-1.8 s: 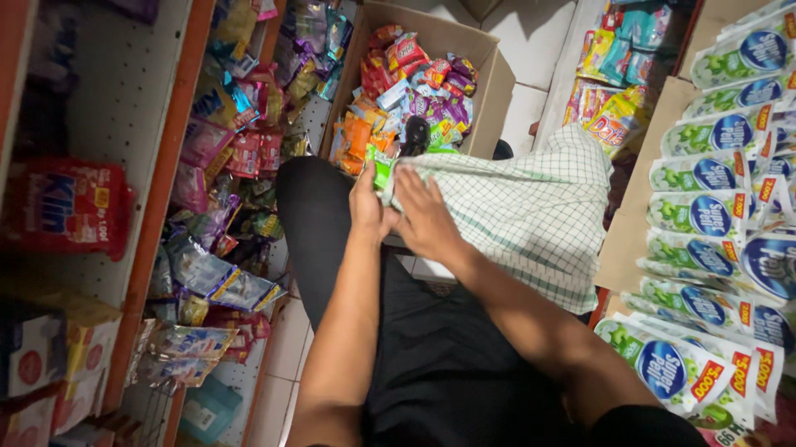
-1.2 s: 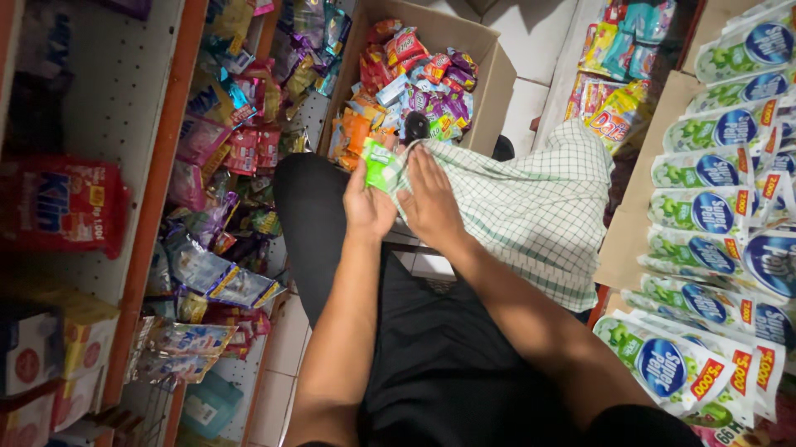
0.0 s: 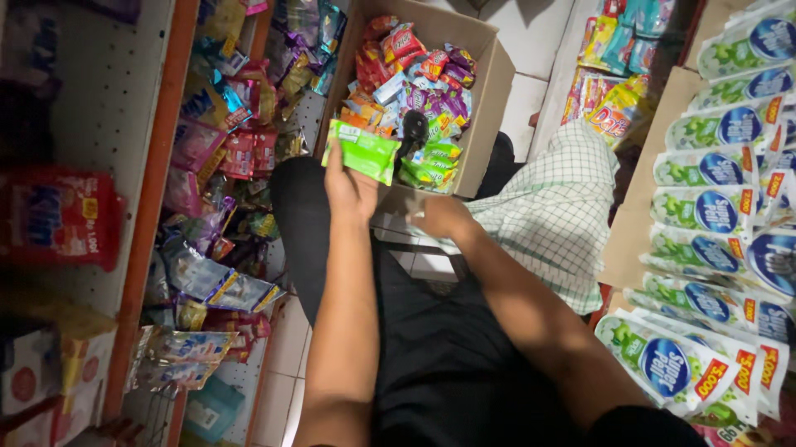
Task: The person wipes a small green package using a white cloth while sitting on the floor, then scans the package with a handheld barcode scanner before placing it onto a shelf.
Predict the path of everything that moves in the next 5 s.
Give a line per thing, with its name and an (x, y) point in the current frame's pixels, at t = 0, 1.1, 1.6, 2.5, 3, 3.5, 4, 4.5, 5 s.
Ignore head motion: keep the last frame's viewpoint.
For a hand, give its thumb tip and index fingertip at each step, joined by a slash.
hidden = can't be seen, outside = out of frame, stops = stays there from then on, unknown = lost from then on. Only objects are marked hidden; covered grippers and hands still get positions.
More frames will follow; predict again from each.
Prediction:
small green soap package: (363, 151) (386, 150) (380, 163) (377, 181) (376, 162) (374, 156) (363, 164) (386, 175) (337, 196)
black handheld barcode scanner: (413, 132) (413, 101) (444, 122) (410, 197) (425, 159) (396, 128) (405, 169) stops
left hand: (334, 142)/(353, 125) (385, 151)/(382, 142) (369, 142)/(369, 148) (374, 155)/(374, 161) (363, 143)/(365, 147) (356, 139)/(369, 143) (322, 147)/(379, 148) (351, 161)/(382, 162) (346, 209)/(335, 188)
right hand: (410, 212)/(421, 207) (400, 126)/(420, 115) (435, 152)/(435, 140) (422, 208)/(432, 191) (426, 173)/(434, 166) (410, 163)/(415, 135) (389, 137)/(381, 130) (390, 151)/(394, 150) (364, 205)/(357, 191)

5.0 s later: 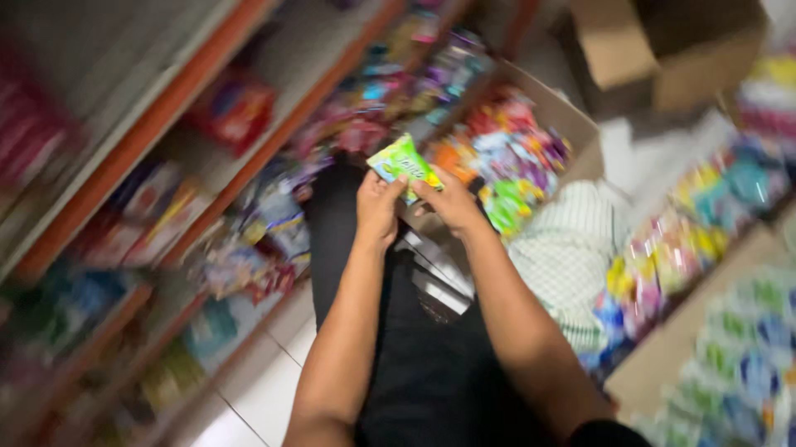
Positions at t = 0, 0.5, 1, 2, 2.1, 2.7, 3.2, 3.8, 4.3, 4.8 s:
small green soap package: (404, 165) (273, 198) hidden outside outside outside hidden hidden hidden hidden
small green soap package: hidden hidden hidden hidden hidden hidden hidden hidden (471, 150) (492, 169)
white checkered cloth: (562, 255) (562, 255) hidden hidden hidden hidden hidden (583, 220) stops
left hand: (408, 178)/(403, 162) (273, 203)/(253, 173) unknown
right hand: (421, 182)/(418, 173) (316, 195)/(312, 156) unknown

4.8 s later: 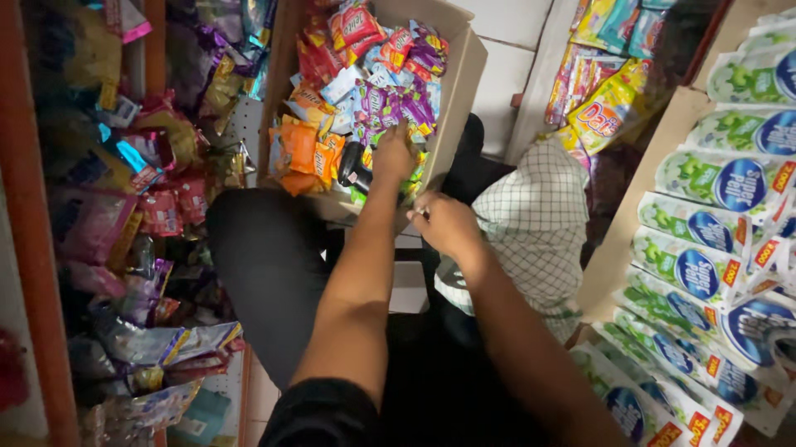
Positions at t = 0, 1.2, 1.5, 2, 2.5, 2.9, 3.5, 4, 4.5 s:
small green soap package: (413, 168) (365, 215) (365, 223) (400, 212) (401, 223) (401, 233) (403, 247) (412, 244) (414, 244)
white checkered cloth: (532, 230) (549, 228) (549, 237) (529, 309) (535, 300) (528, 292) (534, 295) (546, 303) (546, 291)
left hand: (412, 148)/(402, 120) (346, 197)/(348, 184) (361, 210)/(359, 193) (401, 209)/(407, 202) (385, 208)/(396, 199) (383, 215)/(399, 205) (393, 217)/(419, 212) (401, 236)/(409, 225) (404, 247)/(400, 220)
right hand: (411, 215)/(419, 208) (463, 207)/(463, 199) (449, 229)/(453, 215) (420, 277)/(426, 263) (402, 262)/(399, 244) (400, 261)/(399, 229) (411, 246)/(410, 224) (439, 236)/(440, 216) (443, 227)/(437, 228)

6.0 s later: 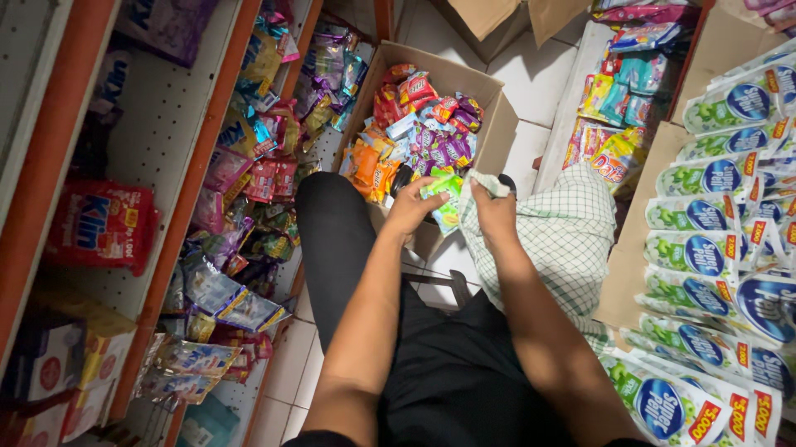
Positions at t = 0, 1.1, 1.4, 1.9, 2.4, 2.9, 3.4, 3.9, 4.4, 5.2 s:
small green soap package: (444, 197) (439, 181) (432, 187) (423, 170) (437, 191) (443, 190) (442, 185) (439, 181) (437, 190) (440, 199)
white checkered cloth: (553, 242) (548, 239) (545, 238) (538, 234) (550, 240) stops
left hand: (447, 198)/(446, 183) (425, 179)/(436, 191) (426, 184)/(436, 179) (420, 177)/(429, 173) (436, 185)/(437, 176) (441, 190)/(440, 181) (442, 192)/(443, 187) (438, 189)/(434, 178) (445, 193)/(448, 185) (448, 211)/(451, 194)
right hand: (472, 184)/(469, 182) (454, 194)/(455, 188) (436, 200)/(441, 176) (426, 203)/(429, 181) (464, 181)/(464, 179) (471, 179)/(467, 182) (457, 189)/(456, 189) (461, 188)/(457, 188) (456, 187)/(456, 187) (470, 182)/(471, 179)

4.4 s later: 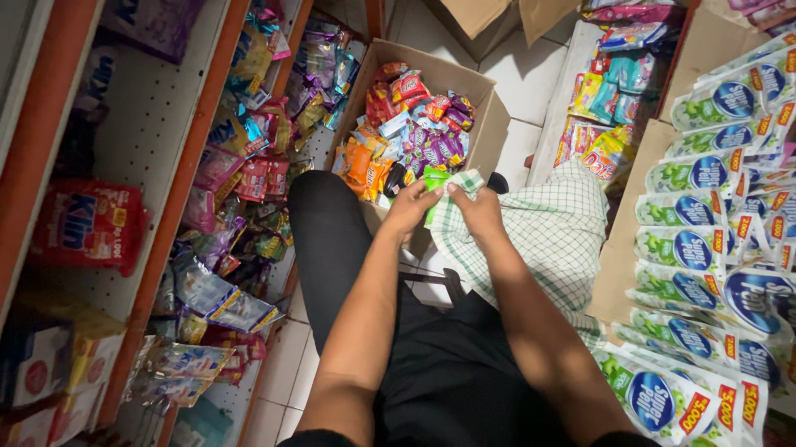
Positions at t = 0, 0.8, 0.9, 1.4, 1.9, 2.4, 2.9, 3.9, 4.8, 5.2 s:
small green soap package: (433, 189) (436, 198) (436, 199) (436, 195) (447, 205) hidden hidden (436, 186) (421, 182) (438, 192)
left hand: (440, 192)/(443, 183) (444, 210)/(447, 192) (444, 211)/(449, 192) (441, 197)/(441, 182) (449, 205)/(452, 188) (423, 182)/(432, 178) (414, 173)/(428, 172) (430, 181)/(441, 182) (410, 174)/(424, 164) (420, 177)/(436, 173)
right hand: (452, 186)/(452, 186) (466, 181)/(467, 178) (463, 182)/(464, 179) (463, 183)/(462, 184) (497, 168)/(490, 178) (422, 206)/(431, 175) (415, 212)/(421, 186) (455, 179)/(458, 168) (419, 209)/(432, 181) (457, 177)/(464, 169)

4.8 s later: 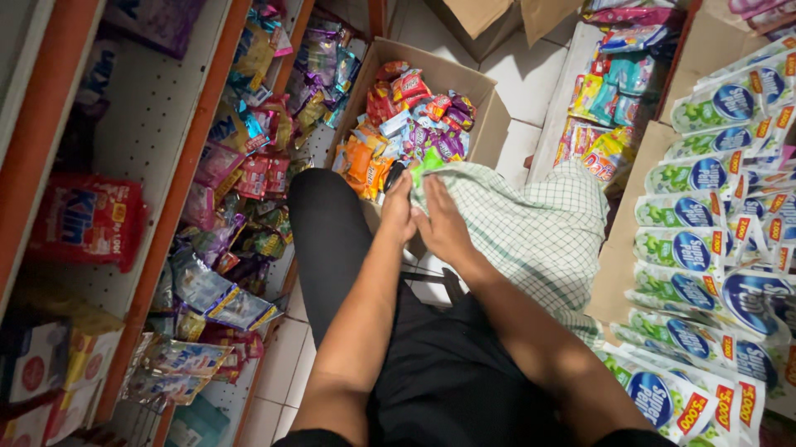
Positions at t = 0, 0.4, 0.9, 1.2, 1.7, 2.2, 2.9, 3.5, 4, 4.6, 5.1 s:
small green soap package: (419, 181) (436, 191) (448, 193) (442, 187) (440, 190) (434, 192) (432, 199) (431, 205) (434, 212) (434, 197) (428, 186)
left hand: (408, 173)/(422, 163) (419, 176)/(435, 172) (442, 193)/(445, 184) (437, 194)/(439, 184) (437, 193)/(434, 183) (427, 183)/(430, 178) (429, 180)/(441, 184) (433, 182)/(447, 191) (440, 192)/(451, 201) (445, 194)/(451, 201) (436, 185)/(439, 187)
right hand: (418, 209)/(430, 180) (456, 176)/(462, 168) (475, 172)/(467, 181) (450, 184)/(448, 177) (452, 183)/(456, 186) (442, 191)/(443, 182) (435, 192)/(439, 178) (453, 181)/(449, 177) (454, 178)/(447, 180) (452, 178)/(444, 176) (448, 180)/(448, 184)

